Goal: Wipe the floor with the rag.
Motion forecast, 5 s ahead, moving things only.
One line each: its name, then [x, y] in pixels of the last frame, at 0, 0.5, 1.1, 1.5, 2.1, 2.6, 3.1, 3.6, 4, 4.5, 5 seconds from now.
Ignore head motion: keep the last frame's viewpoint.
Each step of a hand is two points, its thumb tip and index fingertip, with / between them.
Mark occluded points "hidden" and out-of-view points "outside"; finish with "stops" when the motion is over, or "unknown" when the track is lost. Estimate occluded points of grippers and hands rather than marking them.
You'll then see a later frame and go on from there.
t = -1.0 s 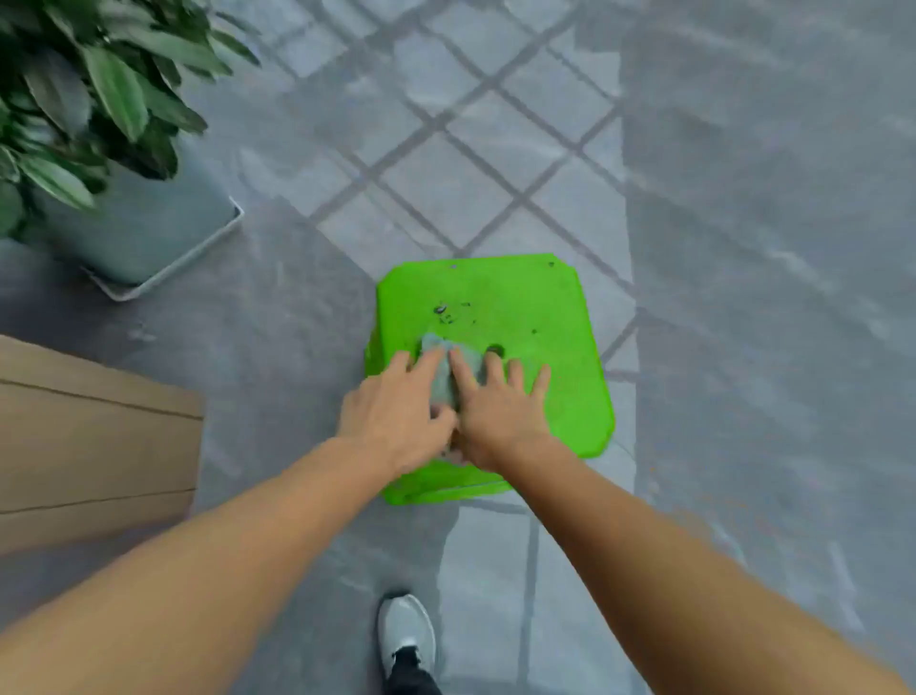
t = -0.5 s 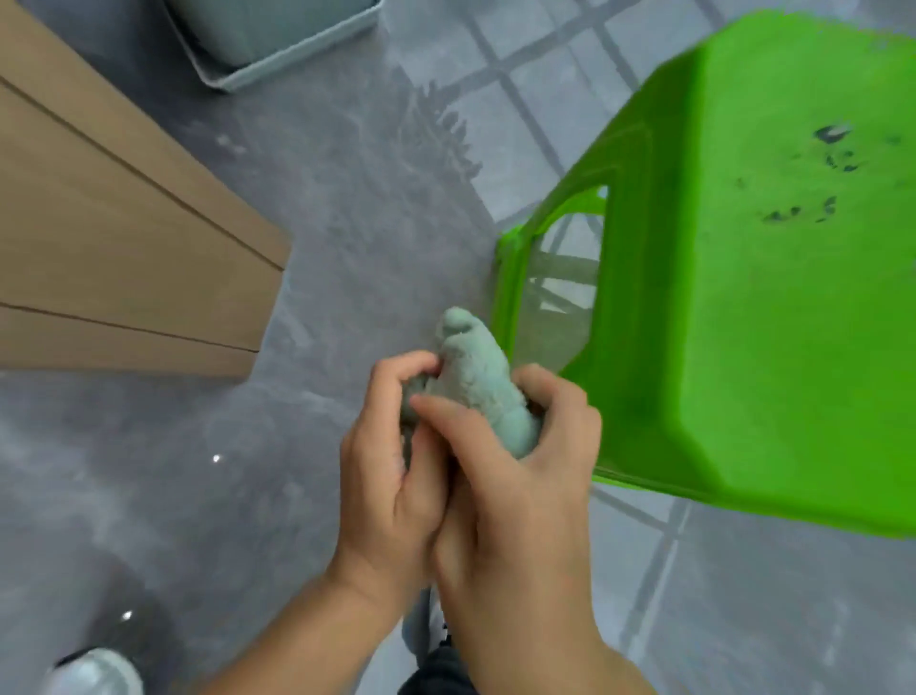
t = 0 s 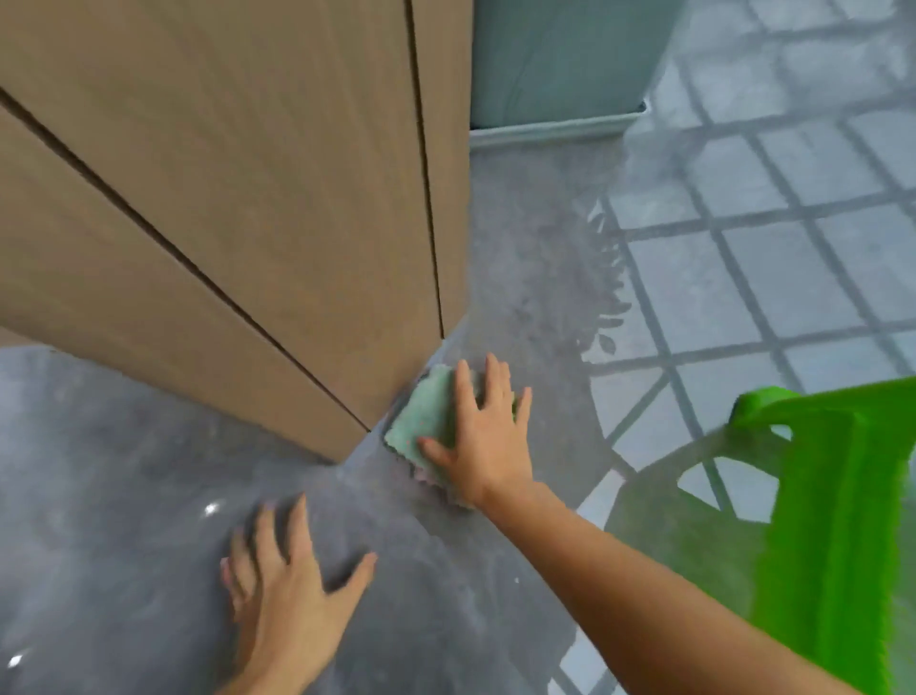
light green rag: [432, 423] [359, 525] [386, 490] [401, 461] [143, 399] [186, 449] [209, 453] outside outside [197, 445] [410, 466]
left hand: [373, 566]/[317, 519] [377, 585]/[289, 532] [385, 590]/[302, 535] [387, 623]/[308, 549] [308, 606]/[319, 569] [380, 633]/[297, 553] [73, 559]/outside [106, 552]/[15, 581] [112, 551]/[15, 582] [106, 551]/[18, 579] [260, 542]/[134, 581]
right hand: [424, 432]/[462, 363] [359, 550]/[335, 507] [400, 504]/[369, 478] [381, 509]/[377, 454] [114, 444]/[87, 410] [162, 501]/[134, 462] [198, 510]/[175, 470] outside outside [170, 508]/[160, 454] [435, 499]/[394, 479]

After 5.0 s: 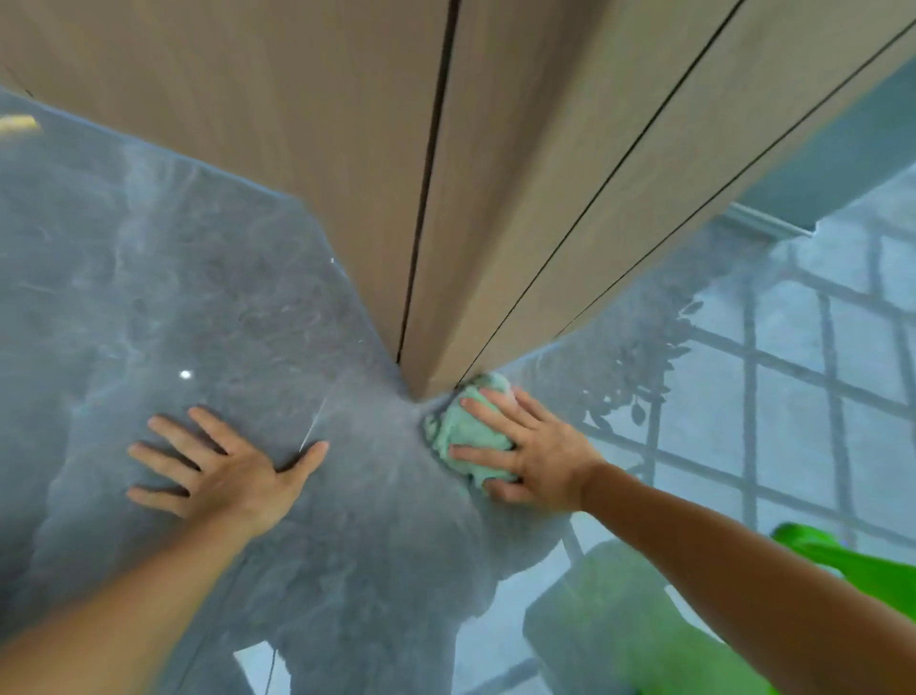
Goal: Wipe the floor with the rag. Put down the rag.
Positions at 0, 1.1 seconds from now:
light green rag: [477, 434] [593, 536]
left hand: [325, 435]/[197, 414] [586, 545]/[559, 521]
right hand: [487, 473]/[457, 438] [628, 565]/[627, 513]

